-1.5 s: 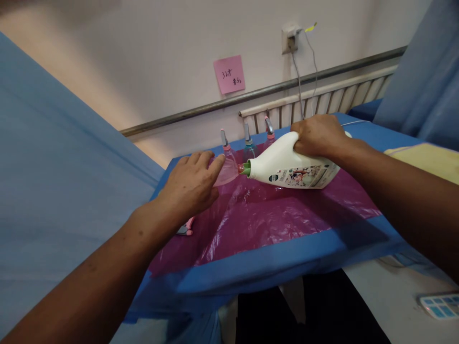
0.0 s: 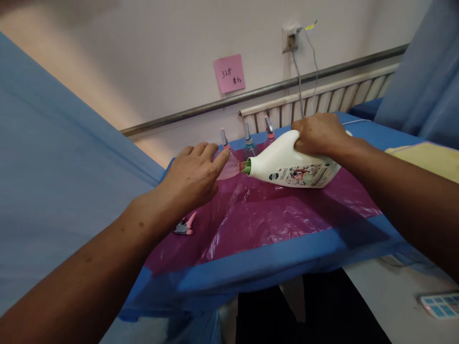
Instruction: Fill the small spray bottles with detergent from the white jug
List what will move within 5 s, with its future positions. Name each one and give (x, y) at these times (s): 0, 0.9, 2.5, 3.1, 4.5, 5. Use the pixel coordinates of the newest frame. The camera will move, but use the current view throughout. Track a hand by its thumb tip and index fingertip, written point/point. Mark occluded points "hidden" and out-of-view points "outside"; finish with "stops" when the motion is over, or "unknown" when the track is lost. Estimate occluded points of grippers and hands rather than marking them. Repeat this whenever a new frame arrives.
white detergent jug: (296, 164) (298, 163) (306, 159) (317, 153) (330, 149) (330, 149)
clear pink spray bottle: (228, 167) (231, 162) (236, 151) (235, 150) hidden (248, 194)
pink and gray spray head: (184, 226) (184, 226) (184, 226) (184, 226) (184, 226) (187, 236)
left hand: (210, 177)/(227, 155) (210, 168)/(230, 152) (225, 155)/(243, 144) (232, 168)/(231, 130) unknown
right hand: (293, 143)/(293, 139) (295, 141)/(295, 137) (304, 138)/(302, 135) (324, 131)/(324, 128) (207, 234)/(195, 237) (184, 235)/(181, 231)

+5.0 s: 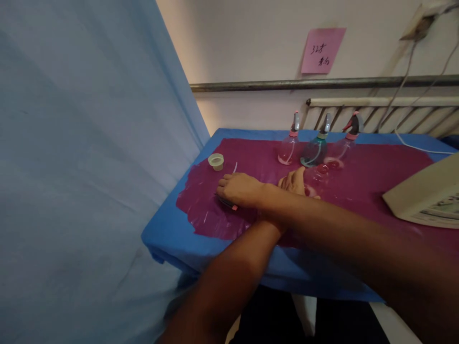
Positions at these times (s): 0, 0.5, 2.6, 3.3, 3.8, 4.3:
pink and gray spray head: (228, 203) (339, 95) (324, 158) (326, 155) (328, 154) (330, 152)
right hand: (226, 201)/(223, 196) (326, 103)/(331, 90) (311, 162)/(318, 158) (315, 169)/(324, 142) (317, 173)/(319, 145) (379, 162)/(337, 137)

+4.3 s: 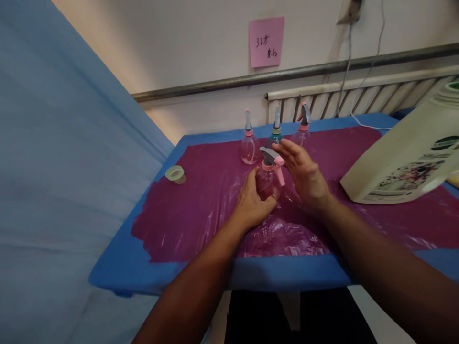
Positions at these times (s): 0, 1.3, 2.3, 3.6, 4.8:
clear pink spray bottle: (268, 184) (274, 193) (273, 190) stops
left hand: (276, 194)/(262, 167) (281, 204)/(275, 171) (283, 197)/(272, 169) (218, 188)/(211, 177) (202, 187)/(195, 180)
right hand: (309, 167)/(280, 140) (271, 179)/(270, 166) (268, 169)/(276, 145) (270, 171)/(270, 147) (269, 172)/(269, 149)

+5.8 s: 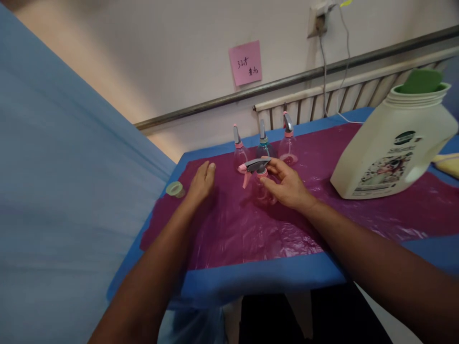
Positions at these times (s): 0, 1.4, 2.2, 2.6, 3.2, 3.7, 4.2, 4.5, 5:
left hand: (212, 165)/(211, 163) (255, 246)/(253, 262) (255, 248)/(248, 266) (257, 246)/(250, 264) (258, 248)/(251, 267) (256, 250)/(254, 263) (252, 200)/(239, 184) (250, 166)/(239, 155) (260, 181)/(250, 169)
right hand: (258, 179)/(257, 161) (391, 198)/(372, 199) (439, 221)/(438, 246) (419, 223)/(427, 246) (416, 227)/(427, 248) (408, 227)/(421, 247) (379, 223)/(398, 241) (309, 177)/(314, 180) (265, 173)/(260, 155)

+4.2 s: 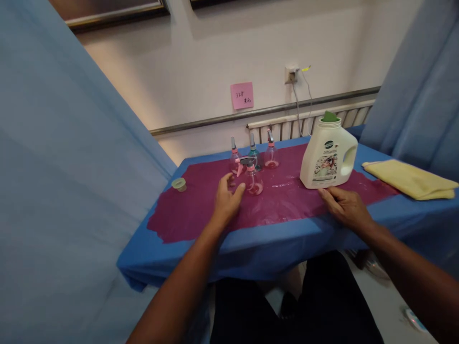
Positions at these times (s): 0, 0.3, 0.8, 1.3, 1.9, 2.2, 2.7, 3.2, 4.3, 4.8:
left hand: (241, 185)/(233, 174) (241, 160)/(234, 155) (248, 173)/(242, 166) (245, 173)/(238, 164) (234, 170)/(240, 169) (234, 170)/(239, 168) (235, 171)/(234, 171) (236, 171)/(234, 171) (242, 173)/(245, 175) (241, 172)/(244, 174)
right hand: (317, 192)/(331, 206) (276, 164)/(281, 168) (251, 166)/(249, 155) (252, 170)/(252, 156) (248, 182)/(248, 167) (248, 182)/(247, 169) (249, 180)/(247, 169) (249, 178)/(246, 172) (249, 174)/(246, 171) (250, 174)/(247, 172)

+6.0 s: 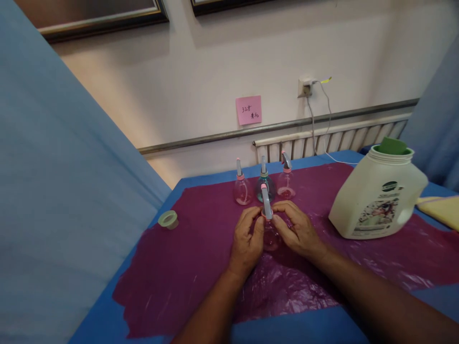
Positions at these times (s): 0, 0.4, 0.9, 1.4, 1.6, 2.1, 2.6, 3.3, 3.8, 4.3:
left hand: (262, 219)/(266, 211) (267, 222)/(264, 208) (264, 219)/(263, 208) (266, 220)/(266, 206) (266, 219)/(266, 205) (262, 218)/(262, 203) (273, 224)/(270, 210) (273, 221)/(270, 208) (274, 225)/(264, 202) (265, 221)/(259, 205)
right hand: (273, 217)/(269, 215) (274, 218)/(268, 210) (273, 219)/(266, 207) (272, 218)/(265, 208) (272, 218)/(266, 205) (274, 218)/(269, 203) stops

